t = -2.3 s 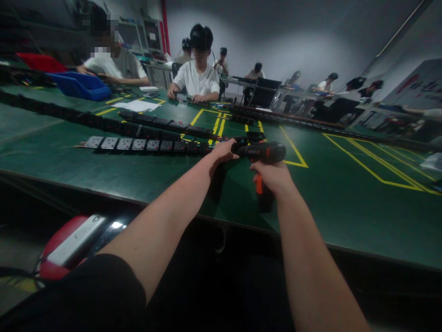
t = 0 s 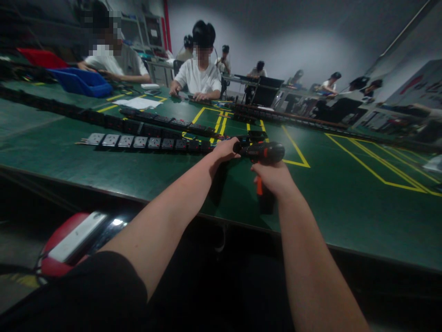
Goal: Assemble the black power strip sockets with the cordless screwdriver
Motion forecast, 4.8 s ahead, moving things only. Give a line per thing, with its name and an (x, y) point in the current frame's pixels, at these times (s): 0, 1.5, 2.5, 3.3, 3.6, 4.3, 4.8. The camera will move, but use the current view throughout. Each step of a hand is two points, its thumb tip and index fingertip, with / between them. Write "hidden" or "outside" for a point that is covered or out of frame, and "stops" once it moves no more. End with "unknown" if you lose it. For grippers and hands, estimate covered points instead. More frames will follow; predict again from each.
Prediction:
black and orange cordless screwdriver: (265, 160) (268, 159) (265, 159) (260, 159) (250, 162) (258, 161) (266, 158)
right hand: (253, 168)/(253, 164) (255, 167)/(255, 168) (252, 168)/(253, 165) (248, 170)/(247, 162) (242, 172)/(241, 162) (242, 167)/(247, 161) (251, 163)/(252, 160)

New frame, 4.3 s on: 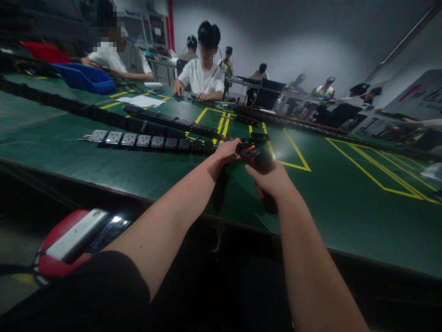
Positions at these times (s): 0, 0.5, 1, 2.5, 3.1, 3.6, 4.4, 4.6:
black and orange cordless screwdriver: (262, 163) (270, 161) stops
left hand: (242, 156)/(242, 145) (241, 157)/(243, 144) (240, 149)/(245, 144) (240, 143)/(240, 143) stops
right hand: (246, 169)/(250, 163) (254, 165)/(256, 162) (252, 171)/(253, 164) (257, 169)/(258, 167) (259, 169)/(259, 168) (254, 170)/(256, 166) (256, 170)/(258, 169) (257, 170)/(259, 169)

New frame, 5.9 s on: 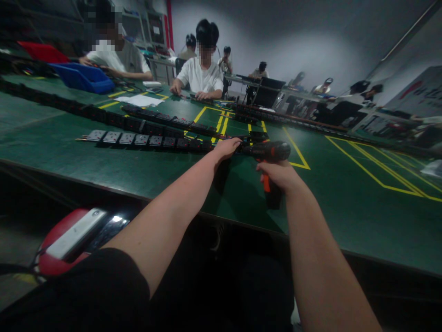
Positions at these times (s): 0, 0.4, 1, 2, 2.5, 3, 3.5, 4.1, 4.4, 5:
black and orange cordless screwdriver: (271, 158) (269, 157) (269, 157) (269, 157) (267, 158) (272, 164) (276, 168) (283, 167) stops
left hand: (239, 142)/(241, 142) (240, 143)/(241, 142) (240, 143)/(242, 142) (240, 143)/(241, 142) (240, 143)/(242, 142) (241, 156)/(244, 140) (242, 156)/(244, 142) (239, 157)/(250, 142) (241, 158)/(252, 145) (244, 160)/(252, 144)

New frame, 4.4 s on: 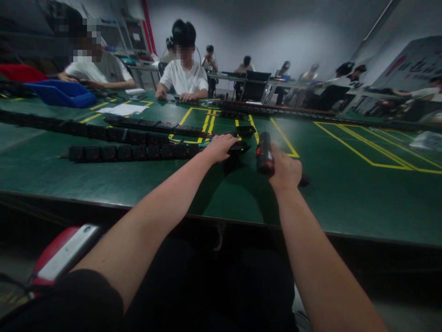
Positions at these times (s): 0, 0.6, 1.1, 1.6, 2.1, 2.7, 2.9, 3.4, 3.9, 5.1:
left hand: (228, 154)/(238, 141) (231, 157)/(237, 139) (232, 150)/(228, 139) (234, 153)/(234, 138) (232, 155)/(237, 142) (236, 154)/(235, 140) (234, 160)/(237, 143) (234, 150)/(232, 138) (230, 151)/(229, 137) (230, 157)/(238, 146)
right hand: (274, 169)/(272, 143) (275, 169)/(272, 144) (273, 168)/(270, 145) (273, 168)/(269, 147) (272, 168)/(269, 147) (272, 168)/(269, 148) (272, 168)/(268, 148) (274, 169)/(271, 147) (272, 166)/(274, 146) (269, 162)/(271, 147)

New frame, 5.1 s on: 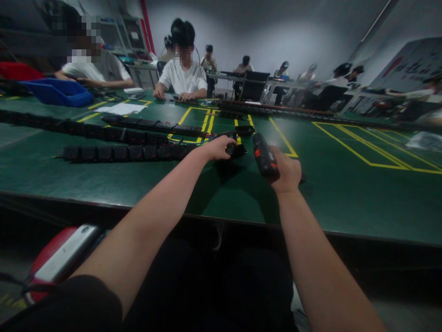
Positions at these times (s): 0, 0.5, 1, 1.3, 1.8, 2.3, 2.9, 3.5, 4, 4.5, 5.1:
black and orange cordless screwdriver: (269, 161) (268, 161) (267, 162) (268, 161) (268, 162) (267, 162) (268, 162) (273, 158) (273, 162) (275, 166) (278, 169)
left hand: (229, 157)/(237, 146) (231, 161)/(238, 146) (231, 161)/(238, 149) (230, 159)/(240, 145) (230, 157)/(239, 144) (229, 147)/(233, 131) (233, 145)/(237, 125) (245, 151)/(246, 142) (245, 153)/(243, 150) (239, 146)/(239, 148) (236, 148)/(235, 145)
right hand: (268, 162)/(270, 147) (269, 161)/(270, 148) (268, 162)/(269, 149) (268, 163)/(268, 148) (267, 162)/(268, 149) (268, 163)/(269, 149) (268, 164)/(269, 149) (277, 163)/(277, 146) (279, 167)/(275, 153) (278, 169)/(273, 155) (277, 166)/(271, 160)

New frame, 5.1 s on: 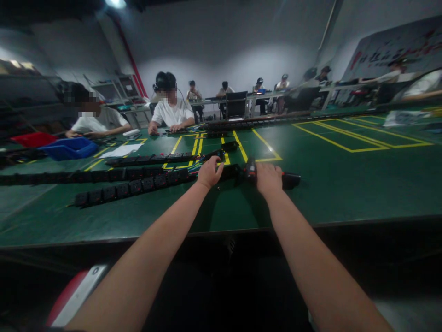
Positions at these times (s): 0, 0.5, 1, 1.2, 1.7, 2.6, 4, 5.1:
left hand: (221, 164)/(221, 162) (196, 172)/(194, 162) (195, 178)/(193, 169) (189, 178)/(190, 171) (189, 178)/(190, 173) (196, 175)/(198, 167) (198, 178)/(200, 178) (198, 174)/(197, 176)
right hand: (261, 172)/(256, 168) (260, 172)/(249, 164) (257, 169)/(253, 165) (254, 169)/(253, 167) (247, 170)/(251, 175) (244, 170)/(248, 176) (207, 173)/(210, 173) (210, 170)/(210, 169)

